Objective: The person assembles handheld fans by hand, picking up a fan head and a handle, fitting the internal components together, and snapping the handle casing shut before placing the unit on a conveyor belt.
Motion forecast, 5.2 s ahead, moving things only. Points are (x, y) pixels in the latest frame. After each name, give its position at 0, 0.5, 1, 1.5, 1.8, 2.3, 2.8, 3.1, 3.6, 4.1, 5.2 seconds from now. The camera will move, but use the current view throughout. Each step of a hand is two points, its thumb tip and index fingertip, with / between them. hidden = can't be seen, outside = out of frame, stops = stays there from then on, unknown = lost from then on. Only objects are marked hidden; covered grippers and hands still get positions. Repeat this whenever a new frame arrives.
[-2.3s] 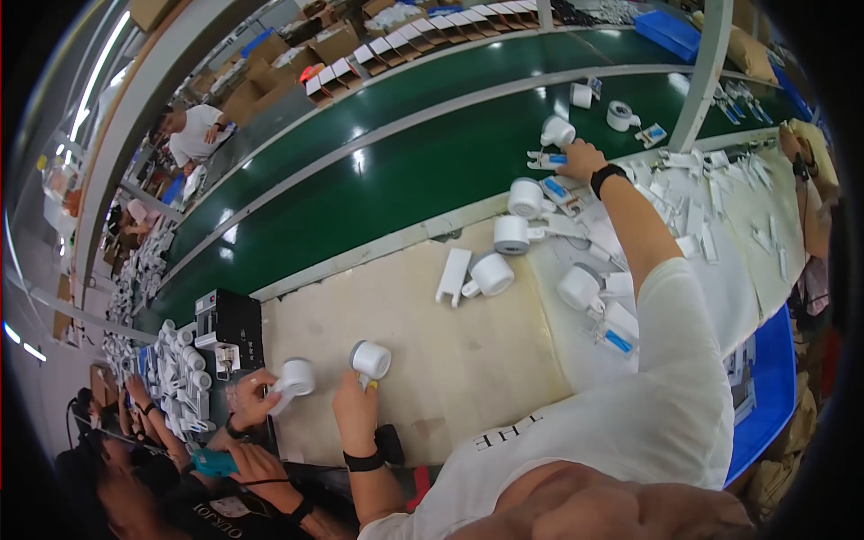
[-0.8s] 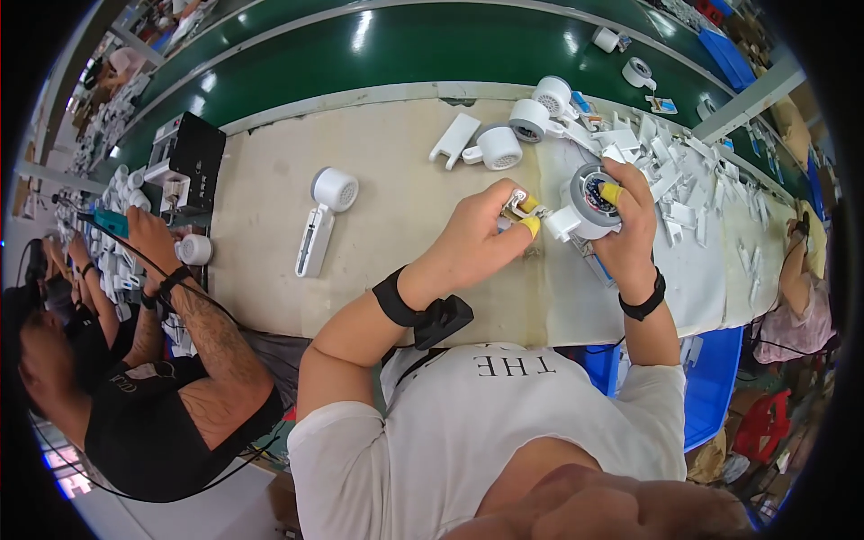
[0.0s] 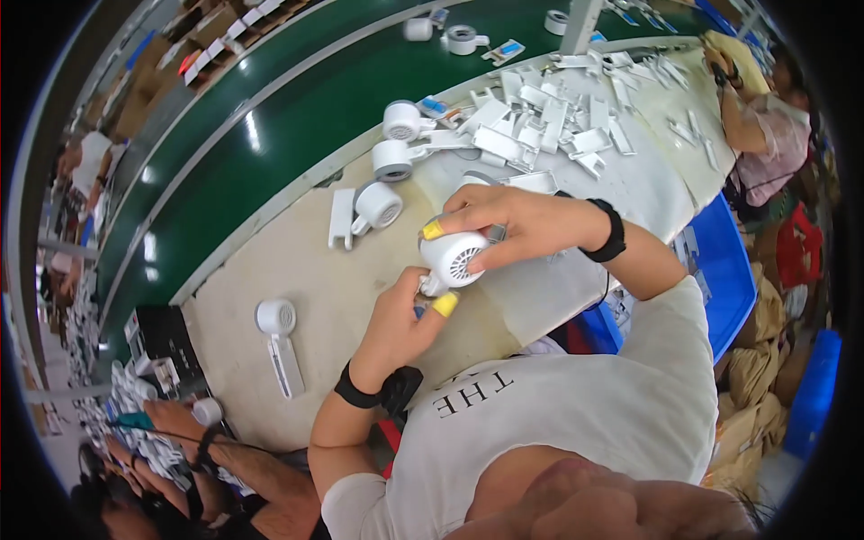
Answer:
white handheld fan with blue battery: (448, 265) (364, 231) (358, 223) (342, 237) (359, 240) (307, 259) (299, 273) (291, 261) (319, 312) (286, 337) (286, 337)
white handheld fan with blue battery: (475, 43) (475, 43) (475, 43) (475, 43) (475, 43) (475, 43) (475, 43) (475, 43) (400, 64) (369, 52) (383, 274)
white plastic handle cover: hidden hidden (450, 236) (419, 237) (417, 244) (375, 257) (382, 283) (365, 280) (314, 338) (287, 366) (287, 366)
left hand: (447, 299)/(434, 280) (360, 247)/(380, 225) (373, 229)/(374, 206) (365, 239)/(357, 214) (384, 249)/(372, 221) (337, 252)/(331, 224) (330, 269)/(326, 237) (315, 262)/(321, 236) (330, 335)/(310, 325) (333, 296)/(309, 270) (336, 251)/(369, 232)
right hand: (482, 269)/(438, 232) (589, 159)/(578, 127) (456, 252)/(441, 199) (439, 246)/(404, 197) (429, 252)/(383, 191) (423, 263)/(417, 242) (411, 300)/(429, 268) (400, 310)/(416, 284) (424, 85)/(420, 73) (386, 62)/(392, 60) (449, 277)/(415, 198)

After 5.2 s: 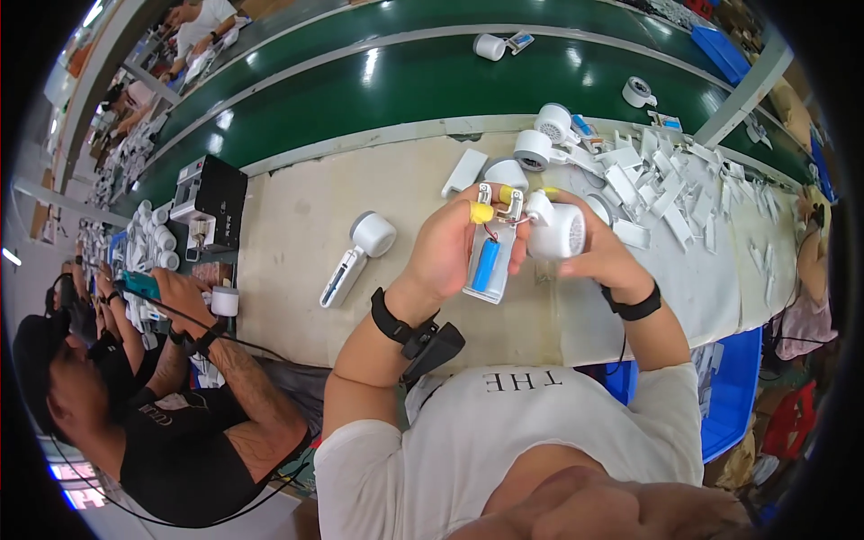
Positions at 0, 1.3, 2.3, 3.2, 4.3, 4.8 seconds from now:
white handheld fan with blue battery: (533, 232) (568, 244) (499, 185) (469, 207) (464, 209) (477, 211)
white plastic handle cover: hidden hidden (628, 257) (553, 272) (538, 268) (535, 245)
left hand: (480, 196)/(515, 196) (524, 279)/(516, 257) (492, 201)/(506, 190) (484, 223)/(483, 189) (483, 223)/(486, 196) (496, 231)/(497, 203)
right hand: (557, 268)/(547, 191) (569, 261)/(547, 211) (637, 257)/(626, 236) (549, 292)/(549, 233) (532, 281)/(522, 223) (534, 265)/(527, 208)

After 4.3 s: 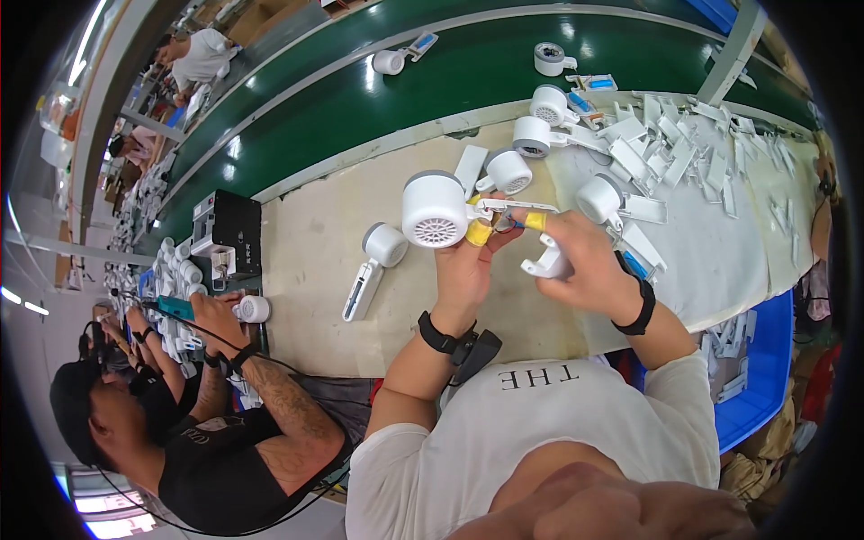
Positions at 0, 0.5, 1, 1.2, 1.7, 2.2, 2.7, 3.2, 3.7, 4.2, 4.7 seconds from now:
white handheld fan with blue battery: (459, 212) (476, 211) (479, 213) (461, 216) (446, 210) (403, 270) (324, 274) stops
white handheld fan with blue battery: (400, 58) (400, 58) (400, 58) (400, 58) (400, 58) (400, 58) (320, 82) (277, 183) (230, 365) (399, 349) (436, 285)
white plastic handle cover: (548, 259) (542, 236) (521, 230) (512, 228) (510, 239) (436, 265) (374, 286) (326, 303) stops
left hand: (485, 222)/(486, 193) (501, 227)/(500, 198) (506, 225)/(496, 194) (487, 224)/(478, 194) (471, 226)/(469, 195) (389, 287)/(381, 271) (347, 292)/(315, 278) (393, 222)/(371, 205) (387, 223)/(415, 199) (461, 210)/(520, 202) (485, 227)/(500, 213)
right hand: (543, 274)/(523, 217) (544, 257)/(526, 201) (522, 235)/(505, 184) (518, 241)/(516, 189) (520, 277)/(538, 256) (462, 131)/(456, 118) (384, 77)/(369, 59) (372, 141)/(383, 136) (508, 239)/(485, 180) (537, 276)/(538, 204) (566, 221)/(570, 195)

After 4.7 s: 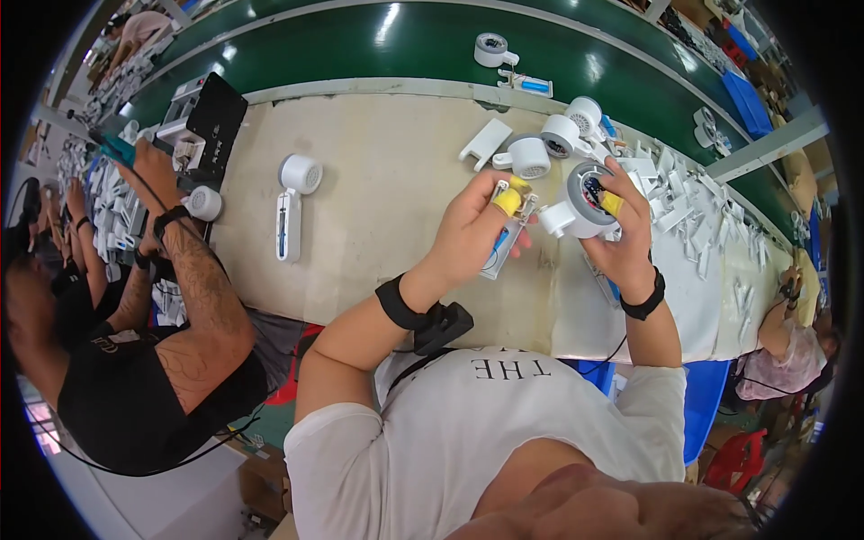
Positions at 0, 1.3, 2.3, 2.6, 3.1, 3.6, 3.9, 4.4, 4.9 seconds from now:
white handheld fan with blue battery: (567, 209) (550, 257) (485, 157) (456, 157) (453, 167) (431, 163) (390, 160) (377, 173) (390, 156)
white plastic handle cover: hidden hidden (551, 197) (527, 191) (509, 194) (504, 212) (457, 188) (449, 193) (454, 184)
left hand: (504, 196)/(519, 188) (534, 278)/(532, 266) (503, 167)/(506, 149) (477, 167)/(481, 146) (479, 174)/(481, 154) (474, 177)/(472, 140) (418, 164)/(419, 138) (401, 168)/(407, 144) (408, 155)/(420, 135)
right hand: (575, 219)/(601, 195) (587, 269)/(578, 225) (546, 226)/(567, 171) (533, 217)/(546, 165) (511, 215)/(522, 159) (530, 231)/(535, 223) (475, 216)/(484, 206) (479, 197)/(492, 192) (467, 214)/(474, 200)

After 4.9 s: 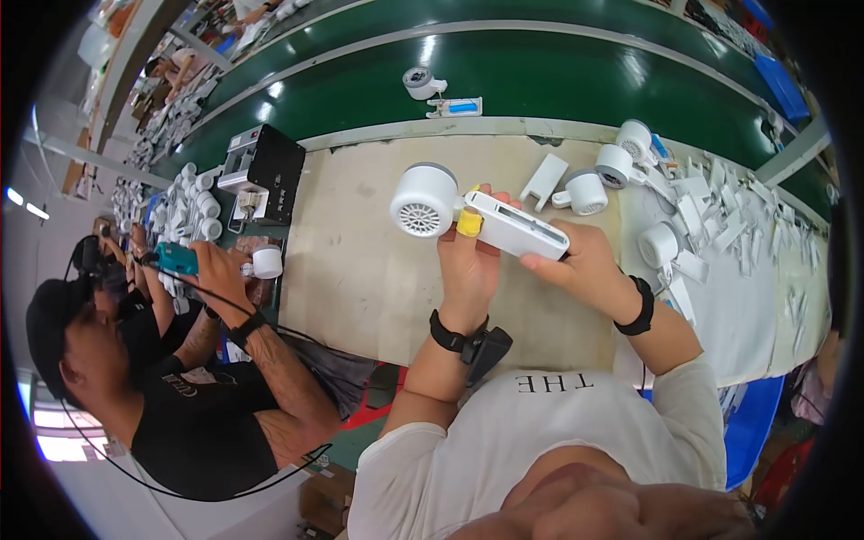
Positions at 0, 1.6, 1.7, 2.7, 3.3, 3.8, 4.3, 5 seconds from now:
white handheld fan with blue battery: (451, 208) (357, 229) stops
white handheld fan with blue battery: (432, 92) (612, 283) (619, 278) (642, 327) (645, 225) (559, 200) (615, 215) (575, 206)
white plastic handle cover: (514, 231) (353, 260) stops
white plastic handle cover: hidden hidden hidden (675, 258) (675, 258) (675, 260) (654, 269) (576, 297)
left hand: (468, 211)/(477, 187) (583, 246)/(598, 239) (587, 249)/(599, 239) (575, 315)/(574, 304) (608, 222)/(619, 217) (540, 218)/(547, 192) (602, 226)/(608, 206) (568, 211)/(572, 191)
right hand: (528, 263)/(534, 245) (611, 301)/(628, 222) (617, 299)/(635, 226) (623, 329)/(619, 281) (651, 303)/(647, 281) (681, 275)/(683, 253) (663, 279)/(679, 246) (566, 307)/(592, 271)

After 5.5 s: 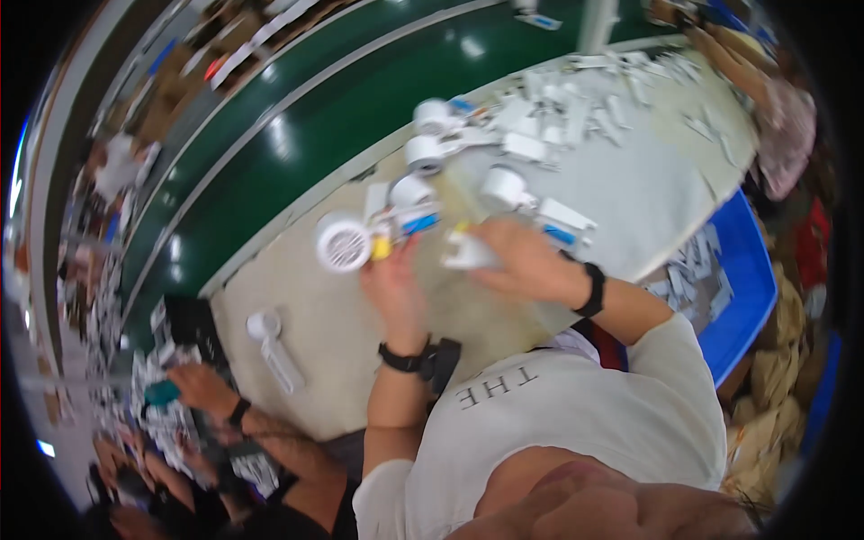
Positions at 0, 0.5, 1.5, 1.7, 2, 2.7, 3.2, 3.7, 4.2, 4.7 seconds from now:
white handheld fan with blue battery: (363, 235) (382, 243) (349, 283) (295, 312) (299, 323) stops
white handheld fan with blue battery: (517, 198) (517, 198) (517, 198) (517, 198) (503, 202) (478, 172) (497, 235) (499, 229) (488, 241) (425, 227)
white plastic handle cover: (468, 251) (435, 240) (391, 315) (350, 333) (303, 352) stops
left hand: (384, 240)/(376, 220) (409, 242)/(403, 220) (353, 296)/(333, 275) (309, 326)/(284, 315) (415, 288)/(406, 273) (479, 230)/(448, 205) (458, 248)/(469, 240) (483, 269)/(469, 252) (489, 272)/(484, 265) (434, 239)/(449, 224)
right hand: (482, 277)/(465, 234) (448, 254)/(420, 212) (490, 283)/(498, 263) (541, 217)/(542, 186) (495, 207)/(487, 161) (502, 162)/(490, 138) (530, 234)/(509, 177) (531, 238)/(496, 174) (508, 245)/(468, 207) (579, 231)/(561, 237)

